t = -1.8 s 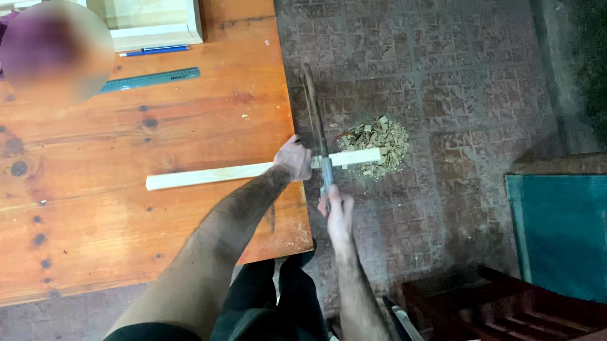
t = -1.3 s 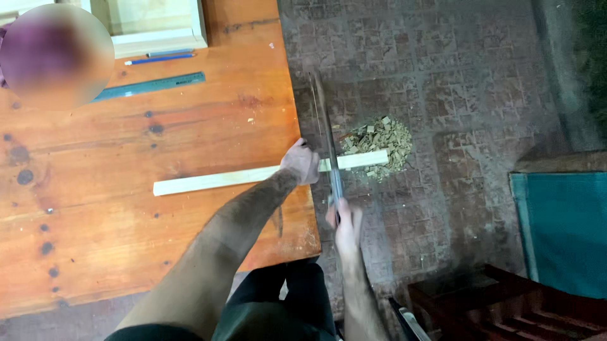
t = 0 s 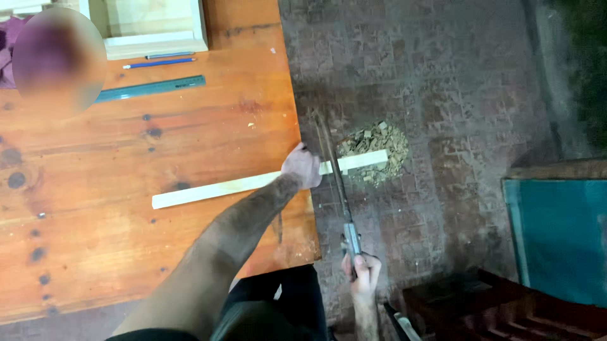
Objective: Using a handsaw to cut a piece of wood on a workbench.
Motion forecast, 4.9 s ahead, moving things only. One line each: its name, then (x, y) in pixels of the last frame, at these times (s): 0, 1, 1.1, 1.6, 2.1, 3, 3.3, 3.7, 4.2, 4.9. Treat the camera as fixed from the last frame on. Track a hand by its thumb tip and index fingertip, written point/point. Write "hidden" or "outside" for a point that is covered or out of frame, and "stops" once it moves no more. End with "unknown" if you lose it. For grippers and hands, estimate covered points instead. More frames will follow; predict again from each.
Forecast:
hacksaw with grey handle: (341, 194) (329, 181) (344, 190) (343, 182) (389, 150) (398, 185) (390, 190) (383, 188) (342, 155) (331, 143)
long pale wooden strip: (270, 180) (267, 173) (268, 175) (271, 173) (265, 173) (263, 190) (262, 194) (266, 192) (267, 189) (271, 187)
left hand: (317, 174)/(310, 171) (319, 168)/(311, 165) (318, 170)/(311, 166) (317, 169)/(313, 164) (317, 168)/(311, 167) (309, 190)/(306, 184) (309, 192)/(307, 189) (313, 183)/(311, 175) (321, 188)/(313, 171) (321, 189)/(309, 173)
right hand: (356, 257)/(348, 276) (343, 241)/(336, 257) (356, 254)/(346, 262) (356, 237)/(348, 262) (397, 277)/(376, 281) (404, 254)/(382, 272) (400, 256)/(379, 275) (393, 255)/(372, 274) (362, 220)/(338, 240) (354, 202)/(333, 224)

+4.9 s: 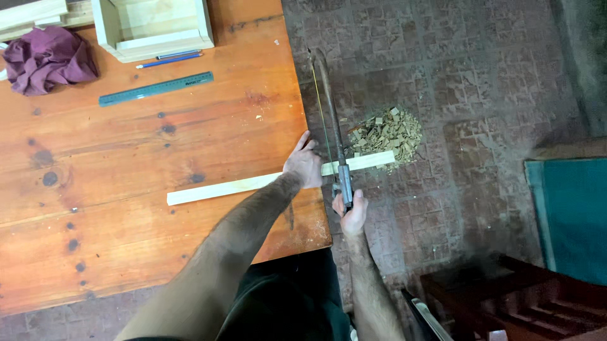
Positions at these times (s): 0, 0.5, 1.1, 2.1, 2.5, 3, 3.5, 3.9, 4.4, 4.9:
hacksaw with grey handle: (336, 133) (335, 137) (369, 187) (338, 130) (336, 135) (353, 203) (356, 127) (337, 124) (336, 151) (336, 145)
right hand: (360, 189)/(341, 211) (356, 194)/(340, 216) (383, 284)/(362, 296) (358, 188)/(343, 209) (359, 196)/(342, 218) (364, 284)/(376, 285) (373, 195)/(355, 215) (356, 178)/(343, 200) (348, 197)/(339, 227) (337, 171)/(333, 188)

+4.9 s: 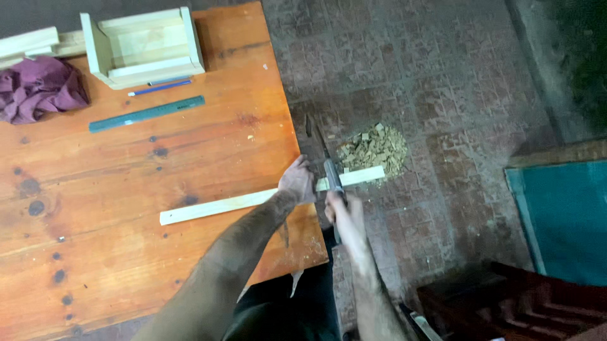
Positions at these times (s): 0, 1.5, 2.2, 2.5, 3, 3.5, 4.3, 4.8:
hacksaw with grey handle: (328, 166) (332, 181) (336, 184) (324, 154) (324, 154) (325, 158) (339, 182) (339, 181)
left hand: (320, 192)/(309, 180) (317, 194)/(308, 185) (319, 192)/(311, 182) (318, 189)/(313, 183) (320, 190)/(313, 182) (320, 188)/(311, 181) (318, 190)/(313, 184) (321, 188)/(314, 191)
right hand: (331, 191)/(327, 208) (346, 220)/(336, 238) (352, 221)/(341, 253) (337, 174)/(328, 196) (335, 175)/(327, 200) (337, 177)/(329, 202) (357, 215)/(345, 245) (357, 209)/(344, 241)

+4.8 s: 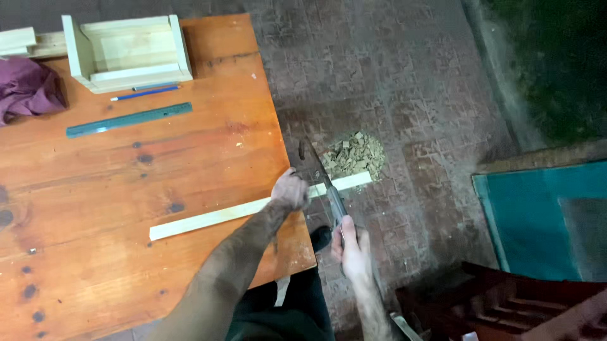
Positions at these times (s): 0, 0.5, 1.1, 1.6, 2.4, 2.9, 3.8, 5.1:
hacksaw with grey handle: (328, 187) (326, 184) (334, 190) (328, 189) (342, 214) (380, 196) (374, 201) (331, 179)
left hand: (307, 193)/(301, 196) (308, 199)/(301, 196) (307, 190)/(301, 194) (305, 191)/(298, 194) (310, 195)/(300, 193) (308, 198)/(304, 188) (312, 203)/(302, 188) (311, 208)/(299, 195)
right hand: (345, 213)/(333, 244) (343, 217)/(335, 245) (353, 224)/(341, 253) (350, 229)/(339, 255) (369, 273)/(353, 292) (407, 269)/(386, 276) (395, 261)/(377, 278) (338, 232)/(329, 243)

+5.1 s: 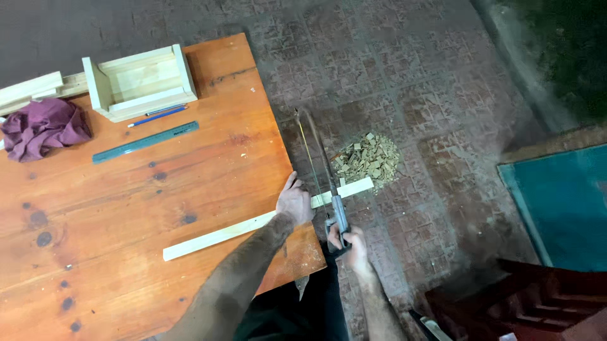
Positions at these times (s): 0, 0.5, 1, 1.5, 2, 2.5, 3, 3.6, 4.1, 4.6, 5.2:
hacksaw with grey handle: (329, 180) (324, 175) (316, 175) (319, 182) (325, 206) (316, 194) (322, 199) (314, 181) (323, 198) (316, 188) (316, 188)
left hand: (317, 211)/(305, 199) (310, 209)/(304, 203) (309, 210)/(304, 203) (314, 206)/(305, 197) (306, 208)/(302, 205) (311, 205)/(305, 200) (309, 204)/(305, 201) (309, 195)/(306, 195) (312, 199)/(307, 199) (312, 198)/(308, 198) (309, 193)/(306, 196)
right hand: (340, 231)/(333, 242) (344, 222)/(339, 247) (339, 223)/(333, 246) (343, 225)/(335, 252) (333, 256)/(335, 274) (324, 226)/(327, 244) (328, 233)/(329, 244) (314, 207)/(318, 219) (329, 233)/(329, 251) (321, 217)/(324, 232) (323, 220)/(327, 235)

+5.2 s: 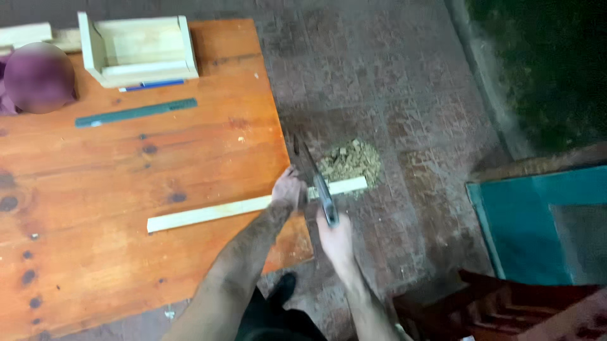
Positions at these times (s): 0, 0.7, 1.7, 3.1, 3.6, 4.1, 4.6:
hacksaw with grey handle: (318, 179) (322, 193) (318, 178) (318, 180) (326, 198) (326, 190) (325, 182)
left hand: (304, 187)/(300, 190) (305, 201)/(299, 195) (308, 194)/(301, 188) (307, 191)/(303, 186) (306, 198)/(302, 195) (305, 191)/(299, 191) (308, 192)/(302, 189)
right hand: (321, 211)/(323, 226) (326, 230)/(330, 247) (322, 201)/(325, 218) (319, 215)/(322, 228) (330, 241)/(330, 253) (327, 232)/(326, 248) (329, 215)/(330, 228)

